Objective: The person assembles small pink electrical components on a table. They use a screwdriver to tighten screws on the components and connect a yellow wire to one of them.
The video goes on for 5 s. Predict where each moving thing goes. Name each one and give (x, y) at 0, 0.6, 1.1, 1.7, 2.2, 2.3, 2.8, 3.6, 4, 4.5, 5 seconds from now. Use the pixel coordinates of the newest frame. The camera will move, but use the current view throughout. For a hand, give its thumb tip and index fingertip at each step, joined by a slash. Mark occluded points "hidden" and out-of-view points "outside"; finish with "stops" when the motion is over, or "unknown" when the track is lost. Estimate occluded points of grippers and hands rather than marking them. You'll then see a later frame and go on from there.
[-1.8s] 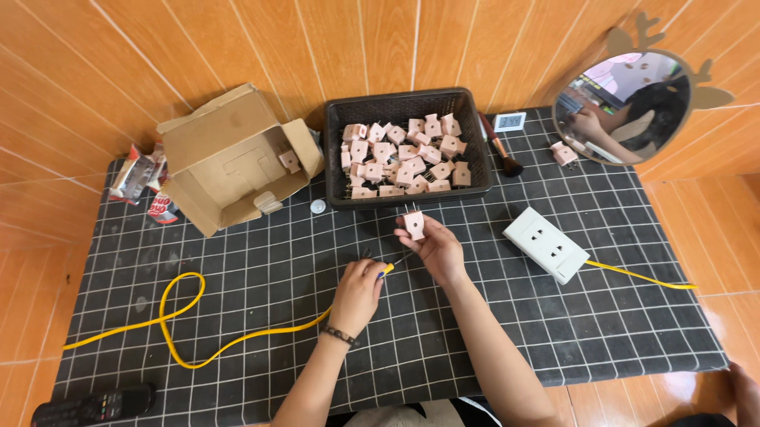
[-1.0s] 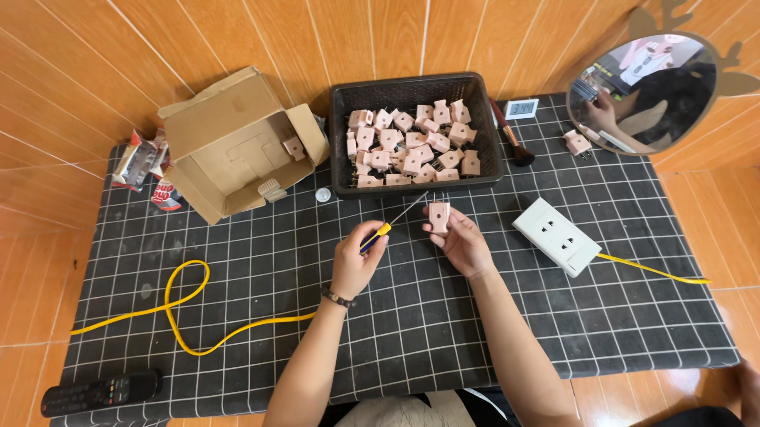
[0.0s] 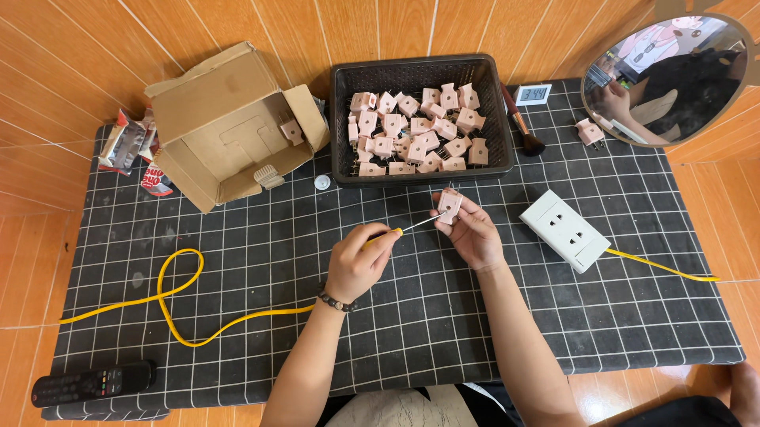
yellow-handled screwdriver: (399, 231) (396, 229) (388, 226) stops
pink plug body: (449, 208) (446, 210) (441, 211) stops
left hand: (389, 237)/(398, 236) (387, 238)/(395, 233) (378, 229)/(385, 222) (371, 229)/(376, 219) (374, 228)/(377, 218) (368, 222)/(376, 225) (369, 222)/(375, 229) (368, 221)/(377, 229) (368, 223)/(376, 226) (378, 229)/(380, 221) (377, 232)/(379, 214)
right hand: (461, 210)/(445, 187) (455, 214)/(446, 190) (438, 222)/(445, 195) stops

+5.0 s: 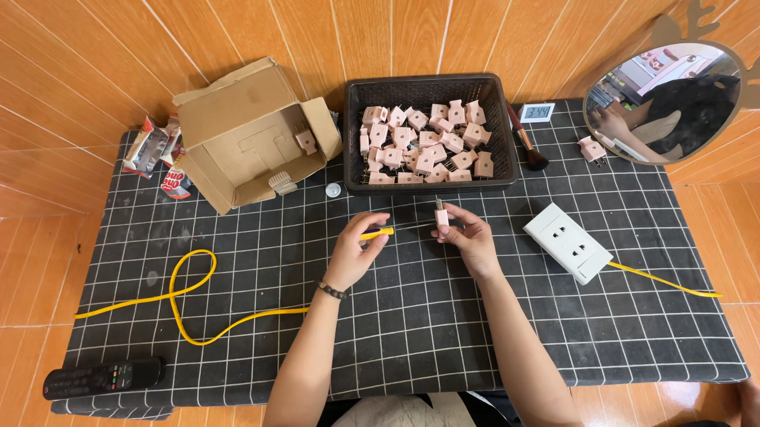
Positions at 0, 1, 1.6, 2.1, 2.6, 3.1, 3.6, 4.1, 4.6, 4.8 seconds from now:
pink plug body: (442, 219) (438, 220) (440, 219) (444, 219) (445, 218) (444, 217) (456, 218) (455, 224) (460, 221) (458, 216)
right hand: (439, 228)/(443, 204) (436, 229)/(441, 205) (437, 228)/(443, 204) (434, 228)/(444, 203) (433, 227)/(446, 205) (437, 224)/(447, 205) (453, 215)/(457, 205) (451, 223)/(451, 209) (461, 220)/(458, 202) (458, 218)/(464, 195)

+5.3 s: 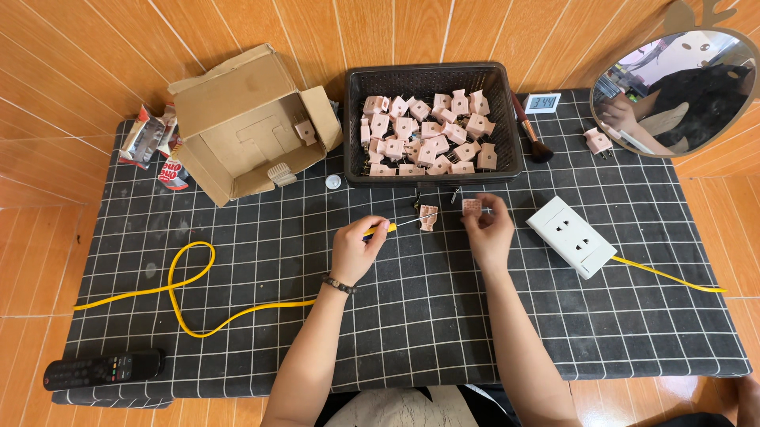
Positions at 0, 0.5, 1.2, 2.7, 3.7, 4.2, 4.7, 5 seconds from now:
pink plug body: (471, 208) (491, 207) stops
small metal plug prong: (455, 195) (455, 195) hidden (446, 204) (461, 210) (459, 197) (444, 212) (449, 217)
right hand: (471, 213)/(477, 197) (478, 212)/(486, 193) (438, 225)/(448, 198) (450, 214)/(458, 208) (467, 199)/(464, 202) (471, 206)/(458, 190) (460, 210)/(455, 189) (456, 211)/(452, 192)

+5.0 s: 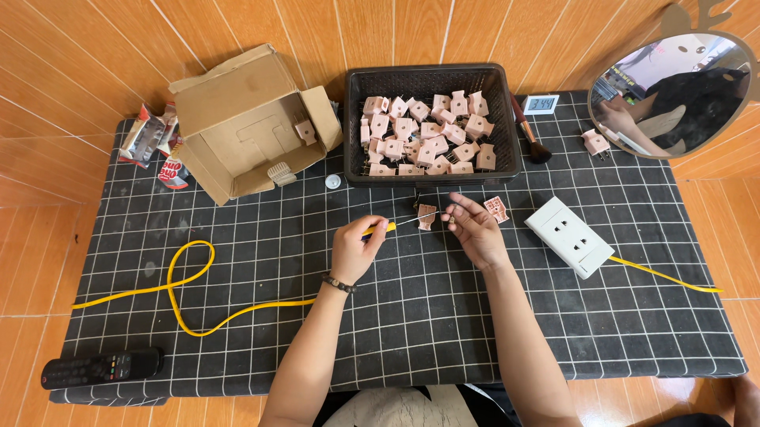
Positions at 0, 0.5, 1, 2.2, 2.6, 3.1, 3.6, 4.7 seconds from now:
right hand: (456, 212)/(452, 193) (458, 211)/(453, 192) (462, 208)/(459, 195) (458, 210)/(460, 222) (456, 211)/(451, 206) stops

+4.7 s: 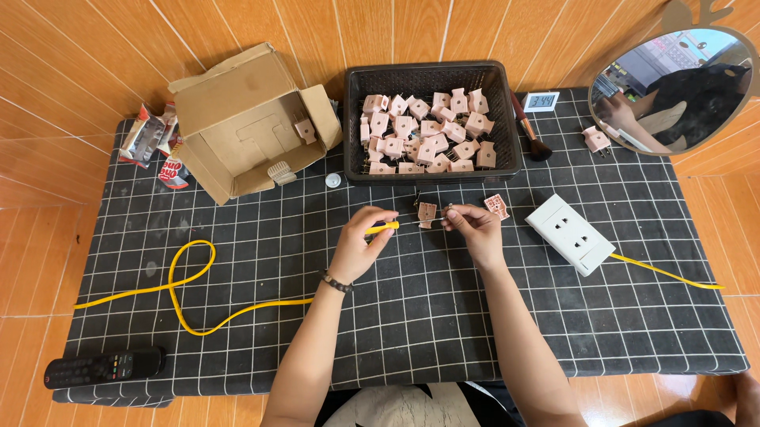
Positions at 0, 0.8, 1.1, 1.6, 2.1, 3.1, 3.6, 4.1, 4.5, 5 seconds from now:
yellow-handled screwdriver: (397, 224) (391, 225) (387, 212) (381, 210) (382, 212) (376, 210) (383, 212) (387, 214) (390, 219) (394, 221)
pink plug cover half: (426, 215) (426, 215) (426, 215) (429, 214) (442, 218) stops
small metal plug prong: (417, 199) (417, 199) (417, 199) (417, 199) (417, 199) (424, 224) (447, 212) (449, 207) (453, 208) (447, 213)
left hand: (391, 230)/(396, 215) (384, 217)/(385, 217) (382, 218)/(381, 207) (379, 217)/(377, 207) (379, 219)/(379, 209) (369, 215)/(373, 204) (377, 217)/(381, 206) (381, 219)/(384, 208) (387, 224)/(388, 214) (388, 226)/(392, 217)
right hand: (449, 211)/(447, 208) (445, 212)/(445, 208) (448, 212)/(451, 207) (421, 236)/(422, 225) (437, 220)/(435, 214) (429, 225)/(428, 223) (449, 209)/(447, 205) (455, 206)/(453, 200) (462, 205)/(457, 197) (452, 213)/(446, 206)

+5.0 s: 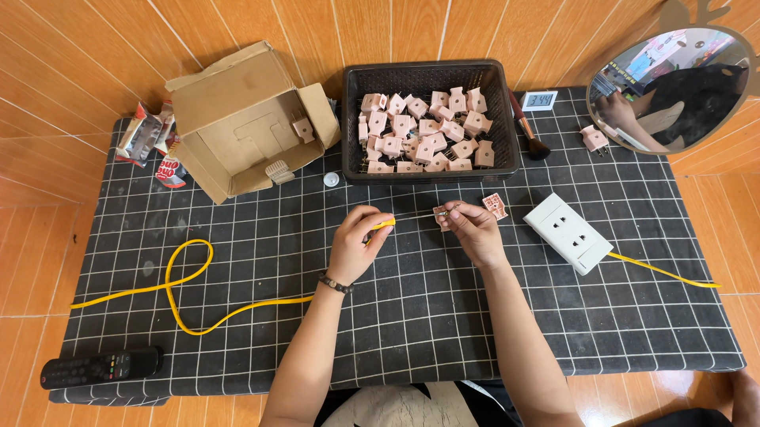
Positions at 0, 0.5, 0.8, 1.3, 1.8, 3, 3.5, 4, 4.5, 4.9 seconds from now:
yellow-handled screwdriver: (393, 221) (395, 223) (394, 226) (392, 222) (394, 223) (395, 225) (395, 225) (393, 225) (393, 224) (378, 215)
left hand: (388, 226)/(392, 217) (388, 226)/(397, 220) (389, 225)/(393, 221) (391, 228)/(392, 218) (391, 229)/(394, 219) (391, 230)/(399, 222) (388, 226)/(392, 222) (389, 228)/(392, 219) (389, 227)/(393, 218) (374, 214)/(374, 213)

